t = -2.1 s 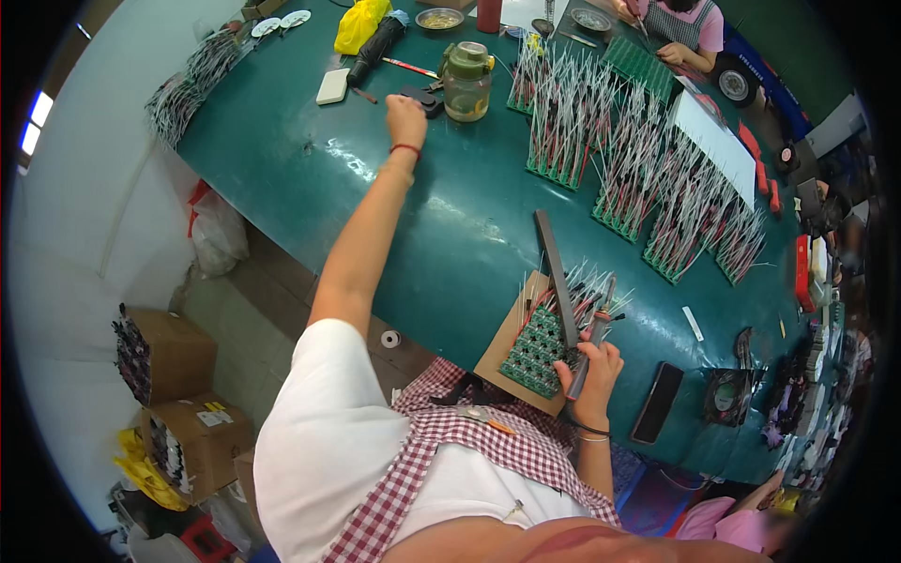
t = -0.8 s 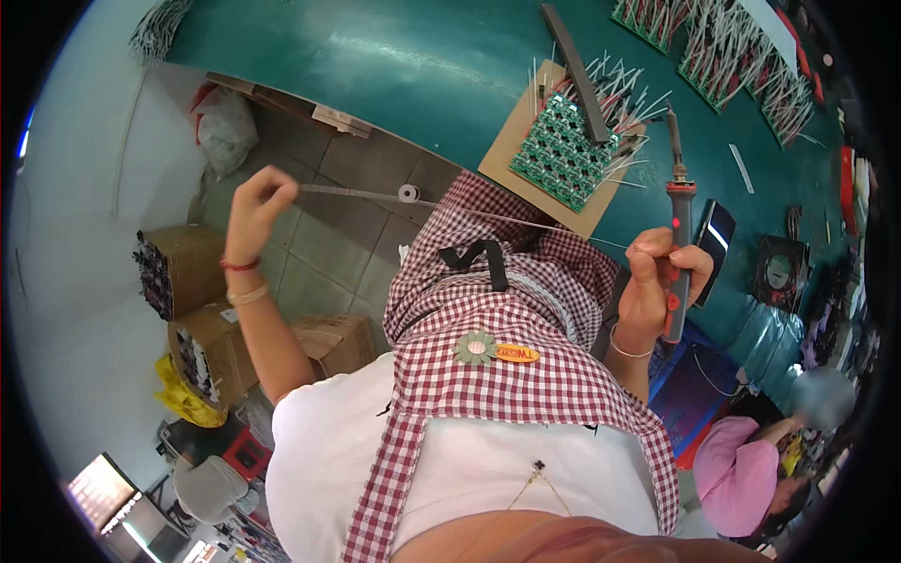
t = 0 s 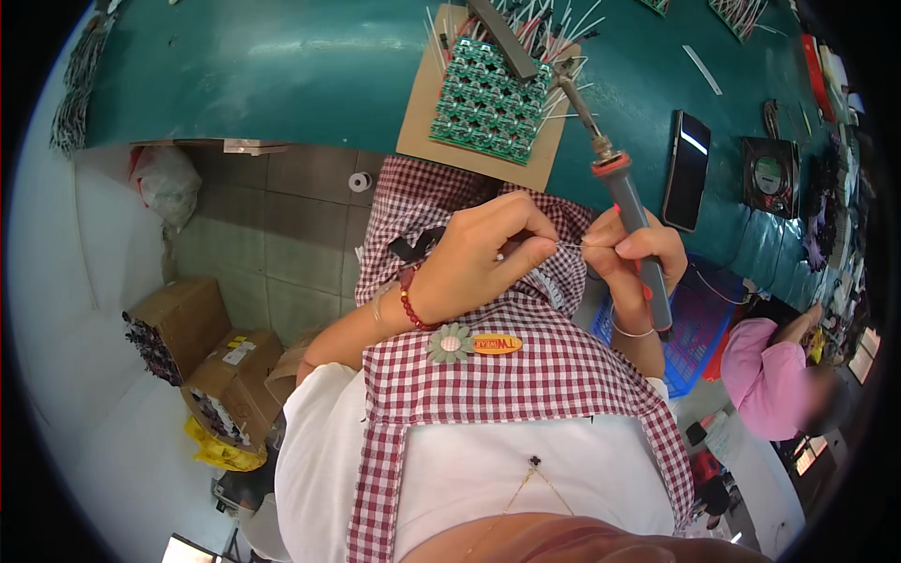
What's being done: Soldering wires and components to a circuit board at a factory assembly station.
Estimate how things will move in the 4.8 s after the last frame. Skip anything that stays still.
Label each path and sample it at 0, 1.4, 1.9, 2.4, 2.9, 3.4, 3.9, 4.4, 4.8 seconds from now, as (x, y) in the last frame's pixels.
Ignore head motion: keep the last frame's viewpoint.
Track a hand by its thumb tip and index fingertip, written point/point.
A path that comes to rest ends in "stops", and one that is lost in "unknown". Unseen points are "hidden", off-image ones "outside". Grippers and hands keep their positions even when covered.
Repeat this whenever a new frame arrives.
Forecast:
grey and red soldering iron: (619, 190) (611, 173) (607, 176) (612, 182) (609, 181) (611, 183) (619, 186) (626, 188) (629, 199)
thin silver solder wire: (567, 242) (490, 201) (489, 200) (491, 194) (496, 191) (498, 190) (501, 189) (495, 188) (472, 197)
left hand: (546, 257)/(539, 238) (465, 220)/(460, 219) (468, 220)/(461, 217) (469, 218)/(462, 216) (475, 214)/(465, 212) unknown
right hand: (581, 255)/(620, 243) (623, 173)/(610, 163) (620, 178)/(609, 169) (626, 182)/(615, 171) (621, 181)/(612, 172) (624, 182)/(613, 172) (634, 187)/(623, 175) (641, 189)/(633, 176) (641, 210)/(645, 191)

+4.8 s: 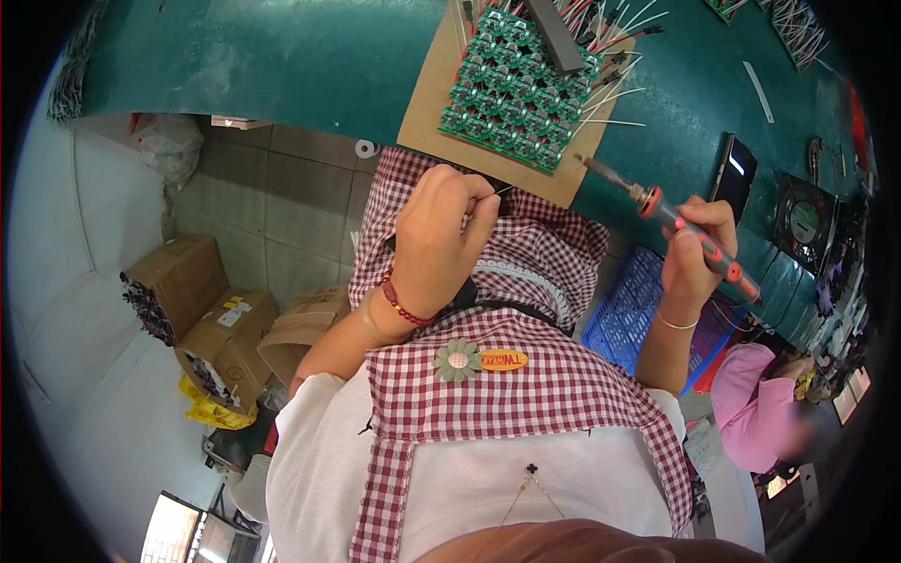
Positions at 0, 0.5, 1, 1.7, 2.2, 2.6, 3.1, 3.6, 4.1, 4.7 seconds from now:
grey and red soldering iron: (666, 217) (641, 215) (645, 196) (658, 198) (635, 182) (644, 180) (624, 174) (636, 179) (636, 183) (605, 173)
thin silver solder wire: (504, 190) (515, 177) (525, 169) (527, 170) (516, 156) (515, 154) (500, 145) (509, 147) (497, 148) (488, 136)
left hand: (491, 197)/(479, 196) (498, 188)/(489, 195) (507, 182)/(496, 186) (514, 183)/(502, 189) (500, 166)/(490, 177) (499, 166)/(487, 175) (492, 161)/(476, 170) (498, 159)/(484, 170) (487, 161)/(473, 160) (475, 143)/(466, 139)
right hand: (677, 232)/(683, 211) (647, 220)/(653, 205) (654, 203)/(655, 184) (663, 206)/(668, 185) (639, 190)/(644, 170) (652, 188)/(655, 168) (630, 179)/(631, 158) (640, 184)/(646, 163) (644, 191)/(650, 169) (607, 178)/(615, 160)

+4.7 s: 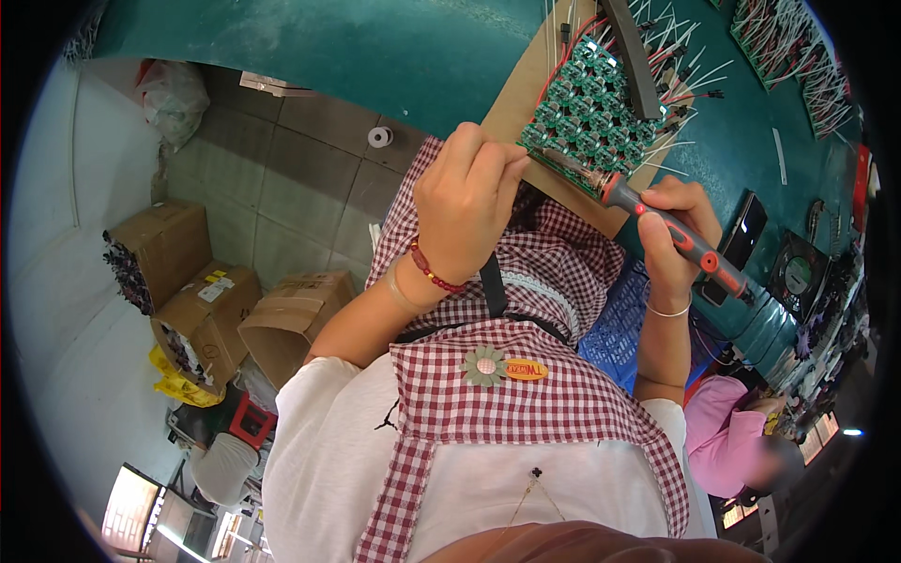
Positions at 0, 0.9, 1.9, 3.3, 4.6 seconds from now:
grey and red soldering iron: (639, 208) (643, 209) (611, 245) (653, 234) (615, 258)
thin silver solder wire: (532, 152) (539, 153) (520, 148) (582, 238) (543, 163)
left hand: (517, 156)/(511, 151) (527, 154)/(512, 156) (508, 155)/(502, 133) (559, 233)/(544, 197) (517, 166)/(509, 168)
right hand: (641, 213)/(650, 198) (645, 214)/(653, 197) (600, 254)/(623, 239) (616, 265)/(655, 244) (608, 275)/(623, 246)

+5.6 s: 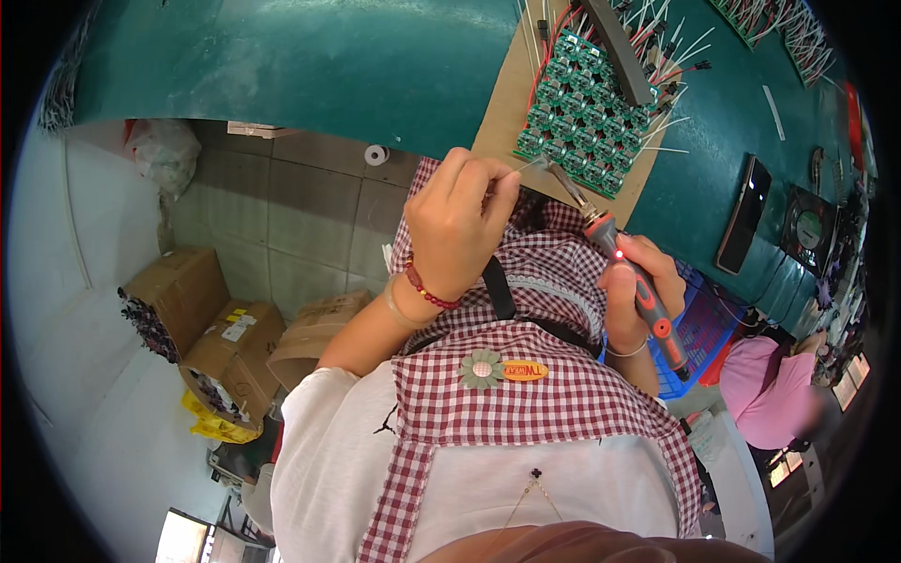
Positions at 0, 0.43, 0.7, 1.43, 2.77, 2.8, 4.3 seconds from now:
grey and red soldering iron: (614, 249) (617, 264) (602, 255) (620, 266) (616, 267) (614, 267) (632, 268)
thin silver solder wire: (529, 166) (529, 164) (532, 163) (550, 171) (548, 174) (549, 174) (558, 183)
left hand: (505, 173)/(497, 177) (508, 173)/(497, 179) (515, 170)/(501, 177) (524, 179)/(521, 178) (529, 175)/(526, 179) (529, 175)/(525, 179) (544, 191)/(529, 196)
right hand: (608, 266)/(622, 238) (603, 283)/(620, 255) (597, 275)/(614, 247) (619, 285)/(632, 260) (612, 283)/(628, 258) (611, 281)/(628, 257) (633, 282)/(644, 259)

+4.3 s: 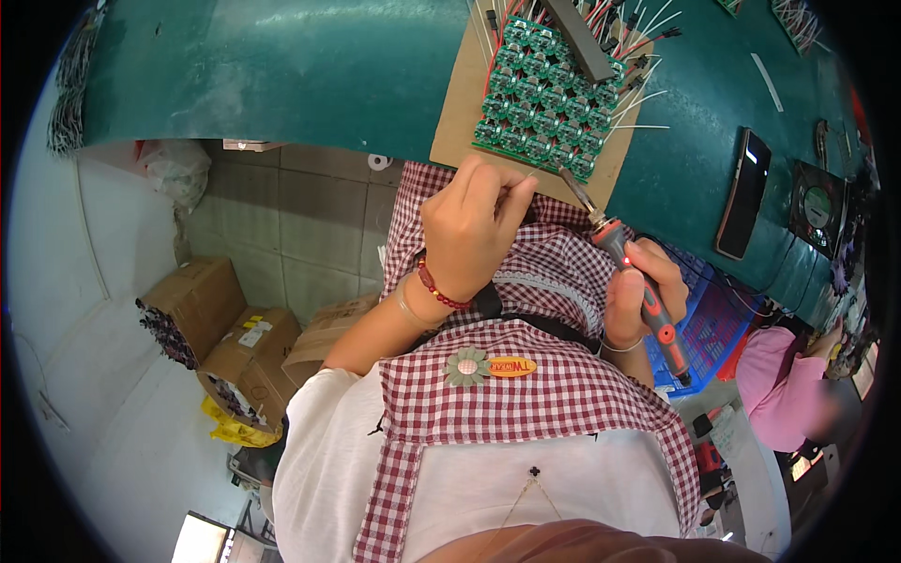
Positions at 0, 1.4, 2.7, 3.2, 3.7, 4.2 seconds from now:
grey and red soldering iron: (621, 255) (626, 261) (622, 259) (638, 207) (715, 194) (692, 172)
thin silver solder wire: (539, 172) (560, 176) (559, 174) (595, 245) (542, 193) (545, 187)
left hand: (526, 181)/(509, 187) (547, 188)/(535, 190) (547, 180)/(534, 181) (577, 251)/(570, 241) (514, 208)/(507, 210) (514, 205)/(507, 206)
right hand: (623, 270)/(633, 245) (625, 273)/(637, 251) (623, 272)/(630, 252) (594, 254)/(631, 225) (739, 201)/(725, 176) (707, 166)/(699, 161)

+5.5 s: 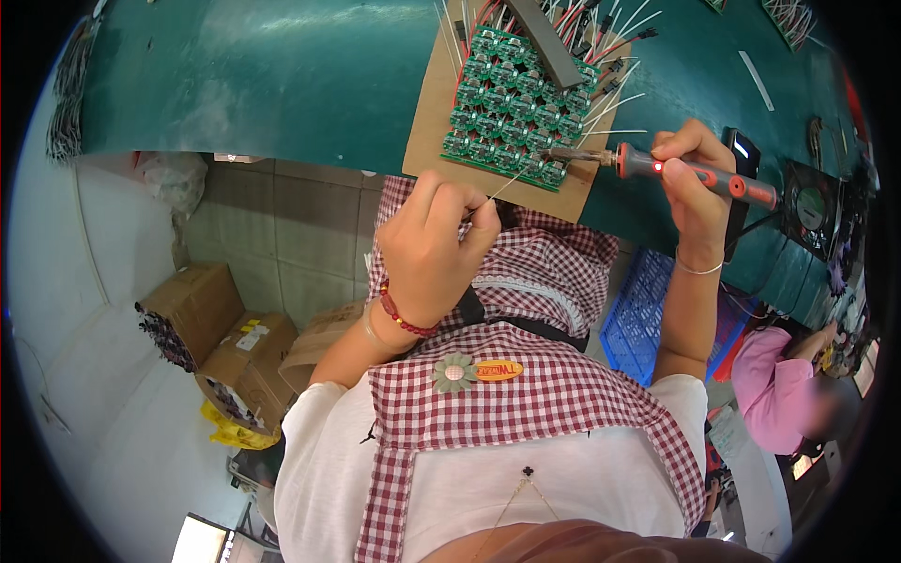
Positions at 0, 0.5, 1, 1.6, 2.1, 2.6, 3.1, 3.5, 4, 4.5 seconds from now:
grey and red soldering iron: (653, 166) (661, 164) (638, 155) (640, 157) (616, 153) (618, 151) (617, 144) (598, 141) (599, 144) (607, 214)
thin silver solder wire: (507, 184) (508, 183) (490, 176) (482, 175) (481, 162) (487, 159) (461, 154) (469, 149) (471, 144) (453, 163)
left hand: (474, 203)/(468, 205) (477, 197)/(471, 203) (463, 195)/(455, 199) (465, 192)/(450, 202) (456, 178)/(447, 187) (462, 174)/(455, 180) (448, 170)/(432, 178) (455, 161)/(441, 166) (458, 155)/(448, 158) (436, 169)/(423, 169)
right hand: (669, 163)/(662, 158) (676, 161)/(669, 154) (652, 153)/(646, 144) (655, 157)/(651, 149) (629, 157)/(626, 145) (634, 152)/(630, 143) (637, 143)/(633, 133) (612, 140)/(609, 132) (610, 144)/(610, 137) (596, 241)/(619, 207)

